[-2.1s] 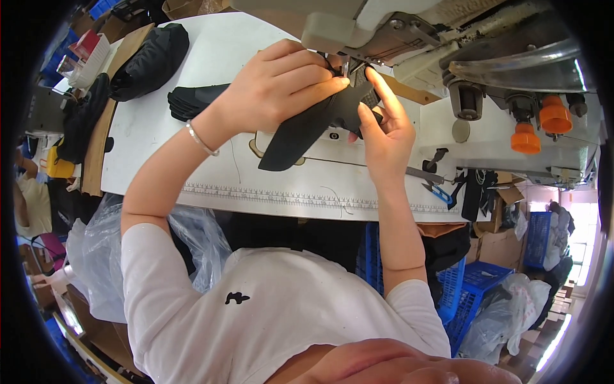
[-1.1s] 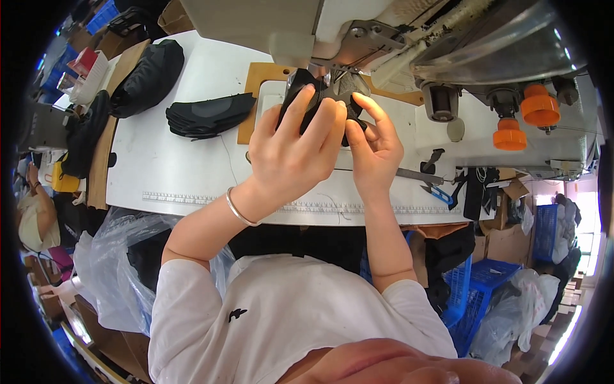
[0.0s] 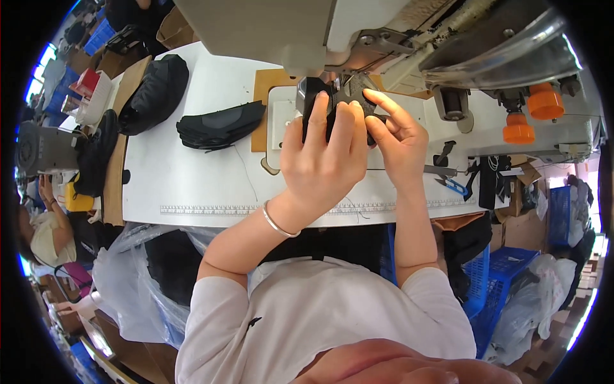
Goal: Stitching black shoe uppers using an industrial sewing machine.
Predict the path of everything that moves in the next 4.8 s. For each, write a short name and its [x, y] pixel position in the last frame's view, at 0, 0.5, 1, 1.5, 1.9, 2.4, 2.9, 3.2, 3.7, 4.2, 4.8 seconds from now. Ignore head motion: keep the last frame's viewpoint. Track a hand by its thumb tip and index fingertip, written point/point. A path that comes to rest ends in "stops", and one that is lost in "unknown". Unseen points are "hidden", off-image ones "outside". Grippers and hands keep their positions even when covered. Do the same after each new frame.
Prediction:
black fabric shoe upper: [336, 108] [341, 101] [345, 102] [328, 103] [326, 100] [334, 98] [347, 110] [348, 121] [349, 122] [351, 123] [347, 120]
left hand: [341, 122]/[346, 111] [337, 116]/[339, 112] [332, 117]/[339, 102] [343, 118]/[347, 111] [341, 116]/[340, 105] [332, 116]/[338, 106] [330, 113]/[330, 103] [315, 108]/[321, 97] [320, 119]/[345, 95] [319, 120]/[344, 96] [316, 117]/[336, 100]
right hand: [363, 120]/[363, 91] [359, 120]/[363, 91] [354, 125]/[366, 104] [388, 78]/[388, 65] [377, 86]/[381, 68] [379, 97]/[380, 80] [399, 100]/[365, 80] [397, 117]/[362, 93] [393, 119]/[363, 93] [392, 119]/[361, 91] [393, 123]/[364, 96]

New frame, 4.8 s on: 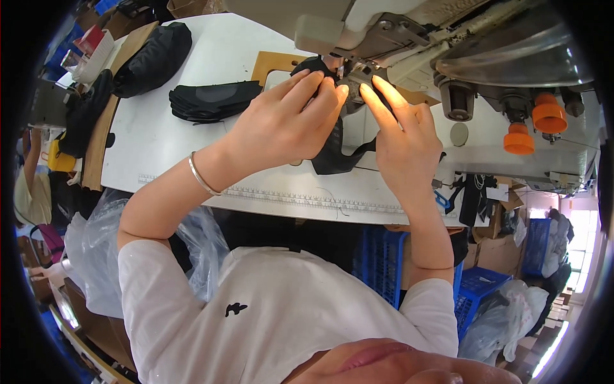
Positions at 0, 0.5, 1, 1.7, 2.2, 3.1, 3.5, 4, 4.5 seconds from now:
black fabric shoe upper: [343, 111] [336, 114] [327, 106] [324, 110] [324, 110] [330, 92] stops
left hand: [314, 103]/[337, 89] [306, 97]/[336, 84] [305, 86]/[322, 78] [298, 82]/[321, 72] [297, 81]/[322, 71] [313, 108]/[332, 93] [313, 111]/[328, 95] [319, 108]/[331, 96] [320, 106]/[333, 93]
right hand: [388, 123]/[365, 90] [381, 141]/[359, 98] [374, 139]/[356, 96] [371, 127]/[360, 91] [377, 123]/[360, 88] [379, 82]/[385, 75] [376, 85]/[381, 77] [358, 82]/[377, 63] [365, 83]/[380, 69]

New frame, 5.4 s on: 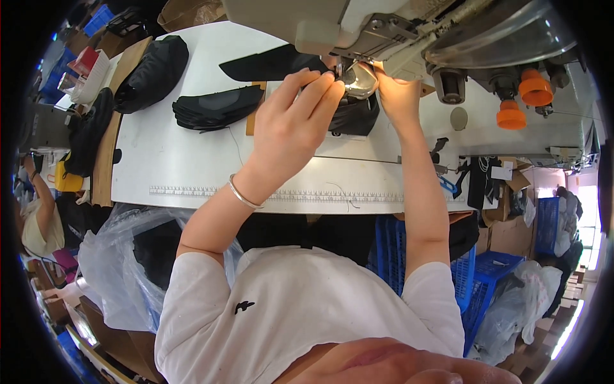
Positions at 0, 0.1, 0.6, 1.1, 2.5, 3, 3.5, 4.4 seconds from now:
black fabric shoe upper: [324, 84] [325, 84] [322, 88] [334, 106] [342, 108] [355, 84] [319, 82] [326, 107]
left hand: [323, 101]/[334, 84] [328, 101]/[335, 87] [290, 82]/[314, 61] [318, 120]/[335, 100] [329, 119]/[344, 99] [355, 117]/[357, 104] [324, 91]/[323, 80] [326, 116]/[341, 95]
right hand: [374, 67]/[372, 63] [370, 77]/[365, 70] [327, 112]/[338, 82] [357, 106]/[356, 82] [365, 103]/[363, 76] [379, 101]/[382, 74] [350, 99]/[349, 72] [350, 110]/[349, 78]

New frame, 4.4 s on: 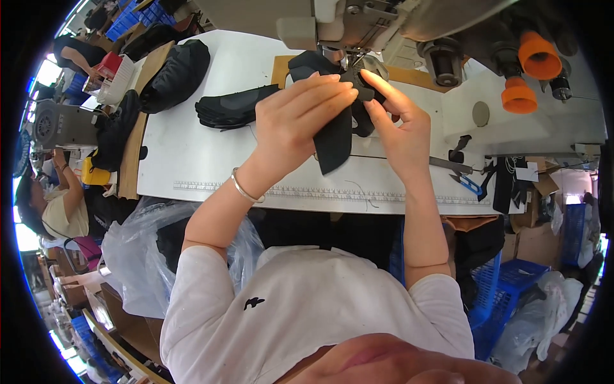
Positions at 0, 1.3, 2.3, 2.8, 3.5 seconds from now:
left hand: [336, 112]/[350, 90] [335, 114]/[351, 99] [331, 106]/[349, 92] [330, 105]/[346, 92] [324, 102]/[340, 85]
right hand: [364, 107]/[360, 74] [375, 104]/[365, 75] [369, 102]/[371, 72] [370, 120]/[369, 76] [358, 114]/[369, 74]

